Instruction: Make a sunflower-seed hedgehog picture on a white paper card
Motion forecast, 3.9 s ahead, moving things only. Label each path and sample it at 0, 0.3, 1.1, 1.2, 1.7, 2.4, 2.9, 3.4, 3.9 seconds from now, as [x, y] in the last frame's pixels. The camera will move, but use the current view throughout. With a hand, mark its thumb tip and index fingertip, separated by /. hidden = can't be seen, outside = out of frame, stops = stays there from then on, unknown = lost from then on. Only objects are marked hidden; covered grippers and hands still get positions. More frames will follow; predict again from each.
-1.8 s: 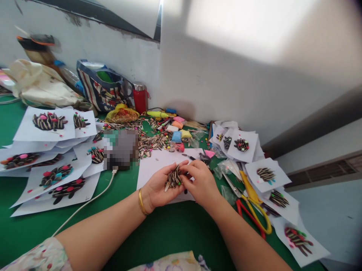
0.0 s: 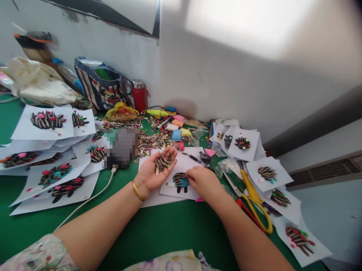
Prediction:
handful of striped sunflower seeds: [164, 162] [164, 162] [171, 172] [172, 174] [170, 169] [163, 162] [164, 162] stops
striped sunflower seed: hidden hidden hidden hidden [191, 165] [183, 177] [183, 180] hidden hidden
left hand: [162, 154]/[168, 148] [162, 154]/[168, 148] [172, 159]/[181, 155] [174, 161]/[183, 158] [169, 158]/[177, 153] [160, 152]/[168, 147] [161, 153]/[169, 147] [162, 153]/[169, 148] [164, 154]/[171, 149]
right hand: [189, 177]/[187, 179] [189, 177]/[186, 179] [180, 178]/[178, 173] [178, 178]/[176, 174] [196, 168]/[195, 167] [191, 180]/[183, 177] [186, 180]/[184, 182] [185, 181]/[183, 183] [185, 177]/[184, 178]

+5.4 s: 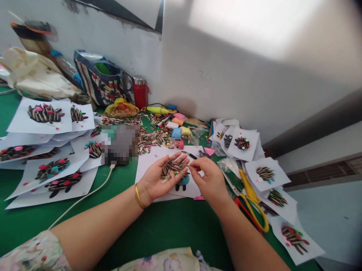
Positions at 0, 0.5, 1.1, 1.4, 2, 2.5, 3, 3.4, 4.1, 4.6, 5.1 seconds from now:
handful of striped sunflower seeds: [171, 167] [165, 160] [164, 159] [164, 159] [158, 154] [166, 161] [171, 173] [158, 156] [160, 156] [160, 157] [164, 159]
striped sunflower seed: [188, 166] [186, 175] [184, 176] hidden hidden hidden hidden hidden hidden hidden hidden
striped sunflower seed: hidden hidden hidden hidden hidden hidden hidden [202, 163] [189, 174] [187, 176] hidden
left hand: [170, 157]/[178, 152] [163, 152]/[170, 146] [162, 151]/[169, 145] [162, 151]/[169, 146] [157, 147]/[163, 140] [164, 152]/[172, 147] [174, 160]/[183, 155] [158, 147]/[164, 140] [157, 148]/[164, 143] [158, 149]/[165, 143] [162, 151]/[170, 145]
right hand: [192, 168]/[189, 169] [191, 177]/[187, 179] [188, 177]/[187, 180] [188, 177]/[187, 179] [195, 167]/[191, 168] [189, 167]/[185, 166] [182, 170]/[177, 169] [207, 161]/[203, 162] [193, 175]/[190, 176] [192, 176]/[189, 178] [190, 171]/[189, 173]

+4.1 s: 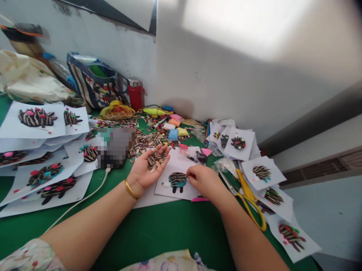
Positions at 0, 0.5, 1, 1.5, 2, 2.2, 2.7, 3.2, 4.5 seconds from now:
handful of striped sunflower seeds: [156, 158] [157, 159] [160, 161] [170, 178] [170, 180] [170, 177] [160, 162] [160, 161] [167, 169]
striped sunflower seed: hidden hidden hidden hidden hidden [178, 171] [183, 181] hidden hidden
left hand: [153, 151]/[160, 145] [154, 151]/[161, 145] [158, 153]/[166, 147] [173, 165]/[182, 160] [174, 166]/[184, 161] [172, 163]/[181, 158] [157, 153]/[163, 146] [158, 153]/[164, 147] [165, 157]/[175, 154]
right hand: [191, 176]/[187, 178] [189, 178]/[186, 180] [187, 172]/[186, 174] [177, 177]/[175, 177] [177, 178]/[175, 179] [185, 172]/[180, 172] [188, 181]/[184, 184] [182, 182]/[182, 184] [186, 169]/[183, 166]

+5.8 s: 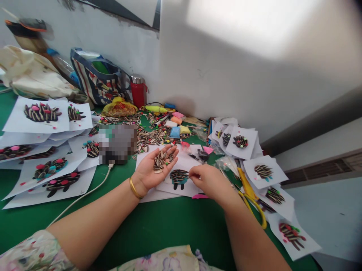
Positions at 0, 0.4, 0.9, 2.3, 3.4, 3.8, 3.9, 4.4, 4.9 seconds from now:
handful of striped sunflower seeds: [162, 160] [163, 160] [163, 161] [167, 165] [164, 162] [164, 163] [164, 163] [168, 169] [164, 161]
striped sunflower seed: hidden hidden hidden [193, 163] [186, 175] hidden hidden hidden hidden
left hand: [160, 149]/[169, 145] [160, 150]/[169, 145] [160, 150]/[169, 145] [166, 153]/[175, 148] [164, 151]/[171, 146] [164, 151]/[172, 146] [164, 151]/[171, 146] [170, 157]/[181, 153] [161, 150]/[170, 145]
right hand: [194, 175]/[190, 178] [190, 178]/[187, 180] [187, 178]/[186, 181] [196, 167]/[191, 166] [190, 176]/[189, 179] [190, 174]/[192, 177] [188, 173]/[190, 175] [172, 175]/[168, 174] [201, 160]/[198, 162]

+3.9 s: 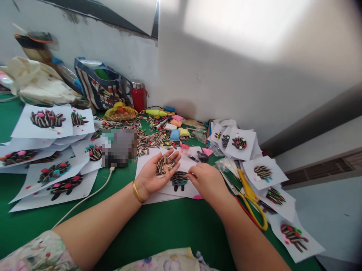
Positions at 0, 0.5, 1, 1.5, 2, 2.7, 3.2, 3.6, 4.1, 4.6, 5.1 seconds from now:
handful of striped sunflower seeds: [165, 166] [168, 171] [164, 163] [161, 161] [162, 160] [163, 161] [165, 165] [167, 176] [165, 165] [162, 163] [162, 162]
striped sunflower seed: hidden hidden [197, 164] [184, 182] hidden hidden hidden hidden hidden hidden hidden
striped sunflower seed: hidden hidden hidden hidden hidden hidden hidden hidden [187, 165] [186, 182] [184, 183]
left hand: [164, 154]/[171, 149] [170, 159]/[180, 156] [162, 153]/[170, 148] [159, 151]/[166, 147] [160, 152]/[167, 147] [161, 152]/[168, 148] [163, 154]/[171, 150] [173, 161]/[182, 158] [164, 155]/[172, 150] [160, 153]/[167, 149] [160, 153]/[167, 149]
right hand: [188, 175]/[190, 177] [172, 177]/[169, 176] [200, 162]/[197, 163] [190, 183]/[185, 184] [186, 184]/[183, 186] [184, 184]/[183, 187] [180, 177]/[178, 179] [168, 176]/[165, 173] [189, 166]/[185, 166] [191, 183]/[187, 183] [189, 183]/[185, 184]

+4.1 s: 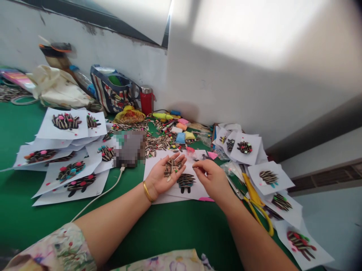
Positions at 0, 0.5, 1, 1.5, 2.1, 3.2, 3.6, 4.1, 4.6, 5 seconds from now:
striped sunflower seed: [193, 167] [192, 183] [190, 185] hidden hidden hidden hidden hidden hidden hidden
striped sunflower seed: hidden hidden hidden hidden hidden [196, 172] [196, 183] [194, 183] [192, 183] [195, 180]
left hand: [171, 157]/[179, 152] [167, 155]/[174, 151] [167, 155]/[174, 151] [168, 155]/[175, 151] [169, 156]/[177, 153] [167, 155]/[174, 151] stops
right hand: [196, 168]/[192, 168] [197, 185]/[193, 185] [195, 185]/[191, 186] [193, 185]/[191, 188] [193, 182]/[190, 183] [199, 173]/[196, 174] [198, 182]/[195, 183] [197, 183]/[195, 185] [195, 183]/[194, 186] [198, 186]/[197, 183]

